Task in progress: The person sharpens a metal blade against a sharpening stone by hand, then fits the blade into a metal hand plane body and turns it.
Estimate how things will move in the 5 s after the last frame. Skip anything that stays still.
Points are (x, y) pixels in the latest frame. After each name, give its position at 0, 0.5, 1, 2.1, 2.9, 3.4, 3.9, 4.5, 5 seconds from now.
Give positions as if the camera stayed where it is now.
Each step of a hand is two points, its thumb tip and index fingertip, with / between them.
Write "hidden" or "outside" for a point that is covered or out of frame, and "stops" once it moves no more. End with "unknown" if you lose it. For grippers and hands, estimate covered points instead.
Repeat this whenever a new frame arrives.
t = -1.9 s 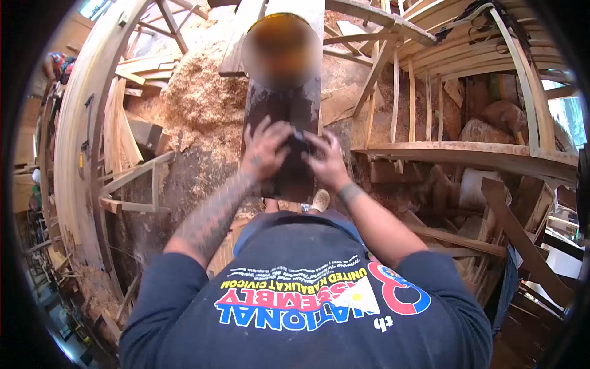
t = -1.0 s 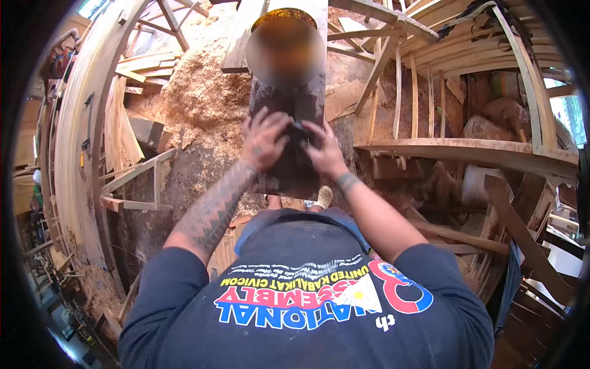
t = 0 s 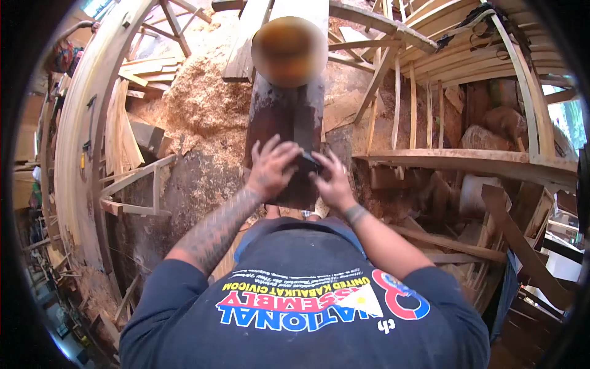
dark metal plane blade: (307, 162) (299, 138) (298, 151) (310, 156) (304, 145) (309, 156) (313, 168) (315, 166) (305, 142)
left hand: (293, 170)/(299, 150) (287, 146)/(291, 128) (287, 159)/(290, 140) (298, 161)/(303, 143) (284, 147)/(297, 130) (295, 159)/(305, 143) (300, 172)/(308, 156) (301, 170)/(308, 154) (295, 143)/(301, 125)
right hand: (310, 176)/(313, 154) (302, 152)/(304, 132) (301, 165)/(302, 145) (314, 167)/(317, 147) (309, 162)/(304, 132) (315, 174)/(314, 146) (320, 183)/(317, 155) (320, 181)/(317, 155) (310, 155)/(309, 131)

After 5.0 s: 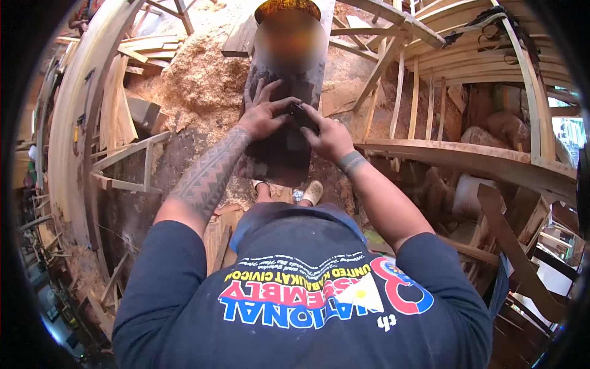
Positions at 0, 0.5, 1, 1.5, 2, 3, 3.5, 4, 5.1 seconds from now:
dark metal plane blade: (301, 116) (305, 141) (305, 134) (293, 118) (296, 131) (294, 118) (308, 141) (328, 166) (326, 170)
left hand: (290, 118)/(297, 100) (294, 145)/(301, 128) (290, 139)/(296, 120) (281, 121)/(287, 103) (284, 136)/(289, 118) (280, 122)/(285, 105) (292, 132)/(301, 115) (323, 172)/(328, 134) (336, 174)/(329, 151)
right hand: (304, 130)/(306, 105) (310, 156)/(310, 127) (308, 149)/(307, 122) (298, 132)/(295, 104) (300, 144)/(296, 119) (295, 132)/(293, 106) (317, 135)/(305, 139) (350, 162)/(316, 170) (350, 168)/(320, 190)

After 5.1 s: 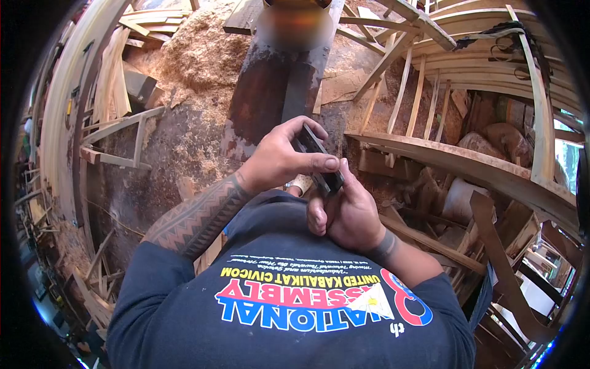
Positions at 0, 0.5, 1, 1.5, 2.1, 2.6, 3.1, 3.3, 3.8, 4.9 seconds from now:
dark metal plane blade: (319, 159) (322, 161) (322, 158) (321, 159) (320, 160) (323, 156) (320, 153) (317, 153) (318, 153) (307, 135)
left hand: (330, 164)/(324, 139) (315, 123)/(321, 134) (317, 122)/(322, 131) (315, 128)/(317, 135) (313, 129)/(317, 135) (317, 141)/(321, 131) (332, 158)/(315, 119) (338, 161)/(310, 125) (335, 161)/(314, 125) (289, 122)/(298, 110)
right hand: (345, 159)/(311, 180) (350, 156)/(303, 166) (350, 152)/(308, 170) (349, 154)/(303, 166) (349, 156)/(303, 165) (353, 155)/(307, 162) (350, 153)/(318, 181) (348, 153)/(313, 181) (347, 154)/(313, 175) (312, 151)/(316, 120)

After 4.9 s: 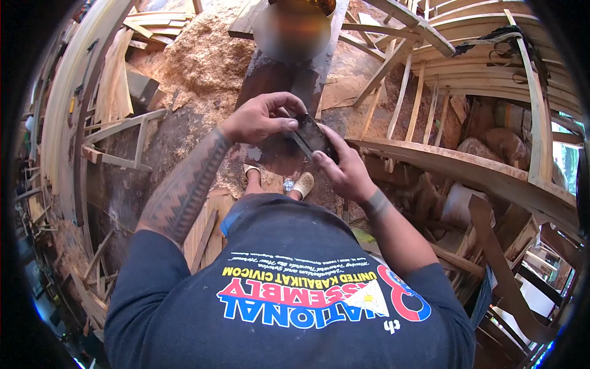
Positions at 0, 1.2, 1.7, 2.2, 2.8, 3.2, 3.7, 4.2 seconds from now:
dark metal plane blade: (312, 138) (306, 130) (303, 107) (304, 111) (304, 117) (300, 100) (301, 122) (304, 121)
left hand: (294, 125)/(303, 114) (281, 130)/(303, 115) (285, 111)/(302, 94) (286, 112)/(300, 94) (286, 121)/(299, 103) (287, 106)/(299, 87) (285, 121)/(296, 101) (287, 127)/(298, 106)
right hand: (317, 154)/(321, 123) (307, 146)/(309, 114) (304, 126)/(307, 97) (305, 124)/(308, 96) (305, 132)/(306, 104) (303, 118)/(304, 91) (303, 130)/(303, 103) (306, 136)/(306, 105)

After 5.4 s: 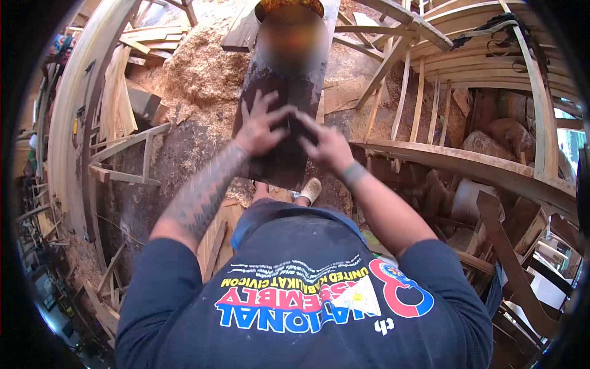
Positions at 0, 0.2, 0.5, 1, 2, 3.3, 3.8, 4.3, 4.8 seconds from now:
dark metal plane blade: (299, 127) (297, 117) (299, 119) (305, 144) (299, 126) (298, 114) (300, 132) (300, 133) (298, 117)
left hand: (287, 132)/(294, 113) (285, 121)/(291, 101) (287, 124)/(293, 102) (293, 146)/(298, 125) (287, 133)/(293, 111) (288, 120)/(293, 100) (289, 138)/(295, 118) (288, 139)/(293, 117) (284, 118)/(290, 97)
right hand: (301, 140)/(299, 113) (299, 130)/(297, 104) (301, 133)/(299, 105) (308, 154)/(306, 126) (302, 141)/(299, 114) (301, 130)/(300, 102) (303, 146)/(301, 118) (302, 147)/(300, 118) (302, 132)/(301, 102)

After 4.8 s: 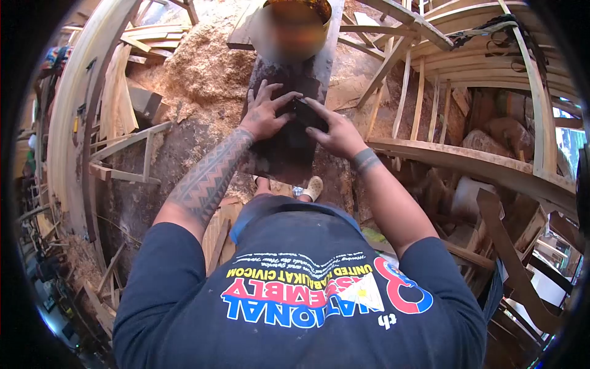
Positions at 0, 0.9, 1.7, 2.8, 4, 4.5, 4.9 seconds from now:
dark metal plane blade: (305, 113) (307, 129) (302, 113) (303, 121) (302, 119) (302, 134) (298, 129)
left hand: (291, 115)/(297, 94) (293, 131)/(302, 115) (291, 119)/(297, 103) (292, 129)/(296, 111) (291, 126)/(295, 107) (291, 142)/(295, 123) (287, 135)/(291, 115)
right hand: (310, 129)/(309, 99) (313, 142)/(312, 118) (302, 127)/(307, 102) (305, 135)/(307, 113) (303, 133)/(305, 109) (304, 148)/(306, 124) (301, 142)/(302, 118)

